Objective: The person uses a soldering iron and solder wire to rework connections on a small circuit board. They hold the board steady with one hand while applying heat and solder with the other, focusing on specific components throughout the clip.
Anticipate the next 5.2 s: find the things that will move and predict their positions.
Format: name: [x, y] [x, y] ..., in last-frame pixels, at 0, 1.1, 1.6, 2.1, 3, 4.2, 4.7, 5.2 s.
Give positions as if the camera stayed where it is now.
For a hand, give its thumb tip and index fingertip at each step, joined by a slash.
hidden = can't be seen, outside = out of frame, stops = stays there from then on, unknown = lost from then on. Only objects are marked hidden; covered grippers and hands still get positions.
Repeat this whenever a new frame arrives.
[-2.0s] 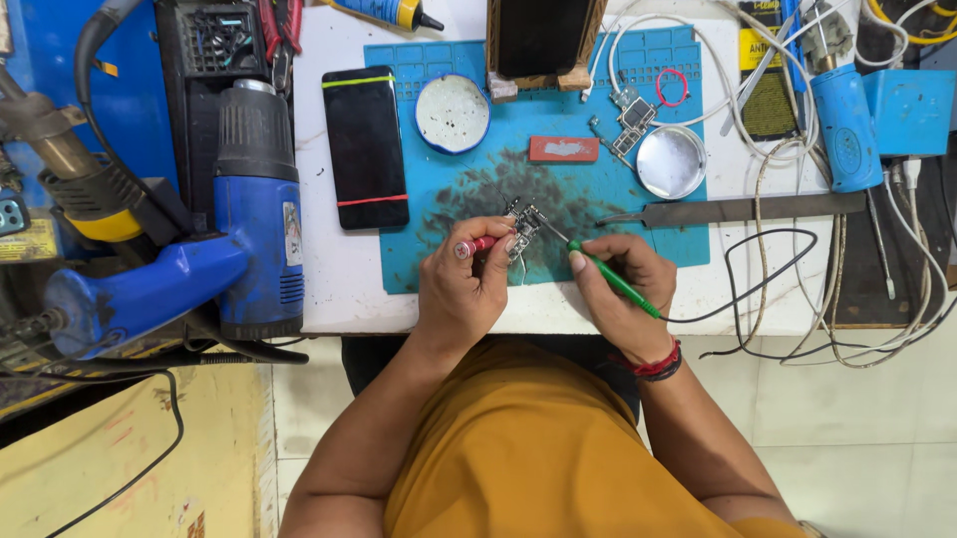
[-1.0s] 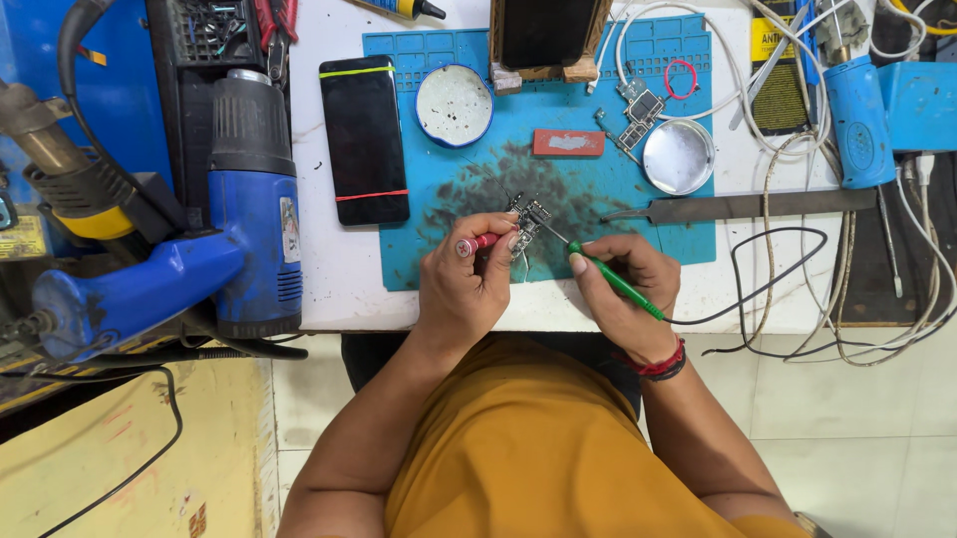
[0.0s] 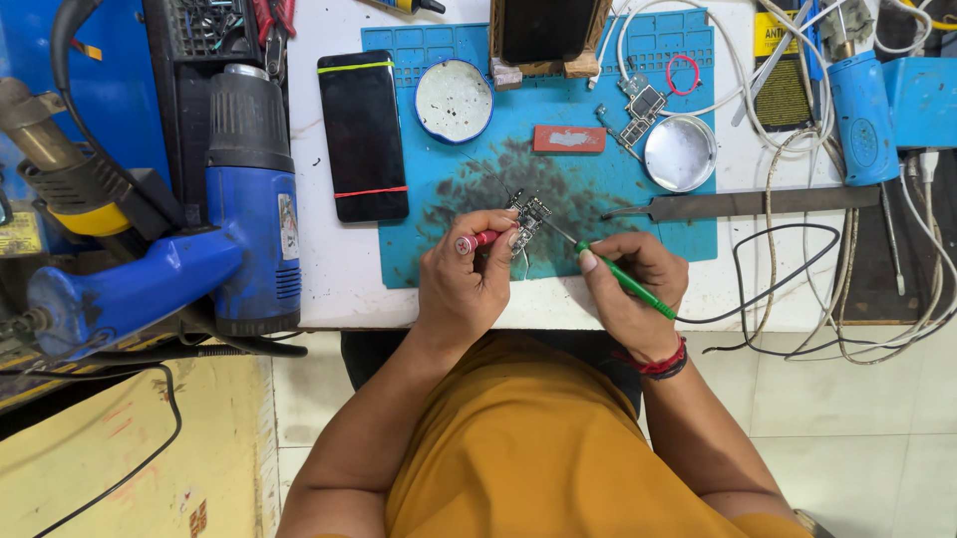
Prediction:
green-handled soldering iron: [615, 273] [615, 274] [537, 250] [569, 236] [614, 287] stops
small red screwdriver: [481, 239] [480, 240] [421, 245] [437, 246] [466, 238] stops
small phone circuit board: [526, 220] [526, 220] [507, 239] [513, 220] stops
left hand: [514, 229]/[501, 221] [513, 230]/[502, 223] [442, 239]/[429, 229] [457, 240]/[444, 230] [500, 231]/[487, 225] stops
right hand: [589, 256]/[598, 251] [591, 257]/[598, 249] [537, 255]/[512, 210] [541, 234]/[546, 201] [584, 271]/[593, 264] stops

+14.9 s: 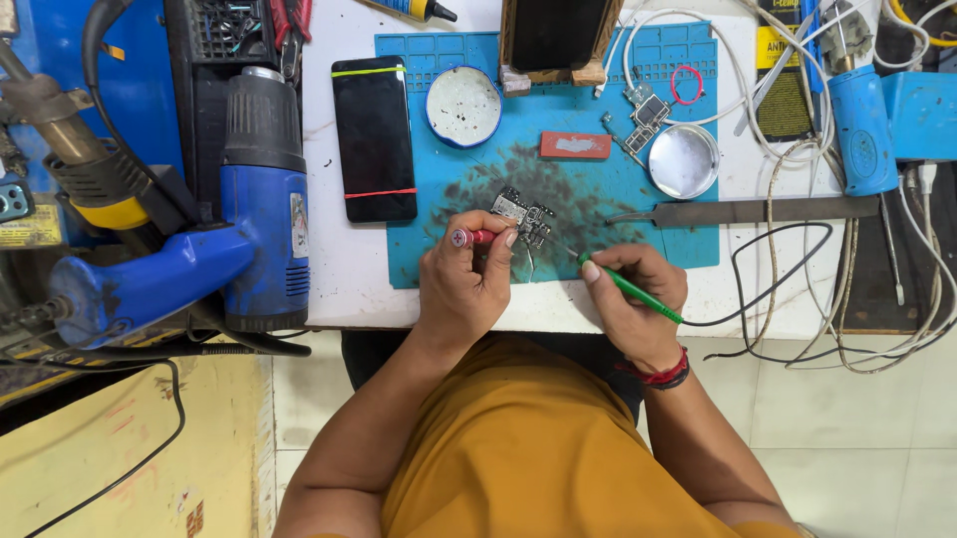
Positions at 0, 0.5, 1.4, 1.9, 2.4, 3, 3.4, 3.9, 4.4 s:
green-handled soldering iron: [616, 279] [613, 280] [615, 283] [616, 281] [612, 282] [570, 245] [553, 223] [557, 225] [578, 233]
small red screwdriver: [478, 238] [477, 238] [476, 235] [477, 235] [473, 233] [426, 234] [415, 239] [414, 240] [421, 231]
small phone circuit board: [523, 218] [523, 218] [523, 218] [523, 218] [523, 218] [524, 219] [520, 220] [519, 218] [548, 212]
left hand: [511, 230]/[498, 227] [510, 229]/[497, 223] [509, 229]/[494, 225] [510, 229]/[495, 223] [508, 229]/[493, 223] [440, 230]/[432, 218] [425, 235]/[420, 220] [423, 234]/[418, 222] [431, 229]/[426, 217]
right hand: [592, 268]/[598, 260] [588, 268]/[594, 261] [589, 269]/[596, 265] [591, 267]/[597, 261] [585, 268]/[591, 260] [560, 236]/[551, 201] [512, 241]/[538, 186] [517, 234]/[542, 183] [531, 252]/[556, 200]

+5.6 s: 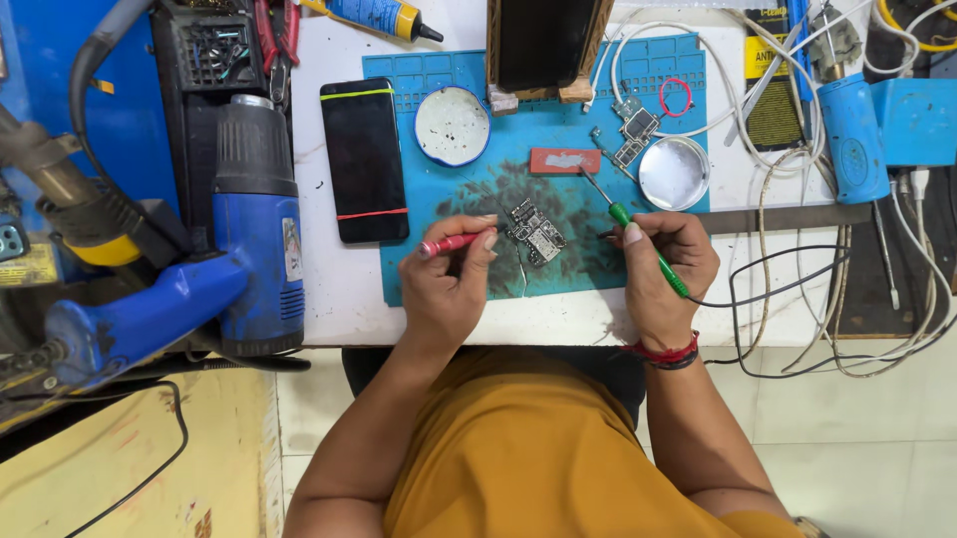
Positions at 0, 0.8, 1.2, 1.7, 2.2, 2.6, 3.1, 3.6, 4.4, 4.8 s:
green-handled soldering iron: [646, 248] [610, 282] [597, 286] stops
right hand: [635, 228]/[638, 220] [585, 267]/[595, 260] [572, 270]/[582, 267] stops

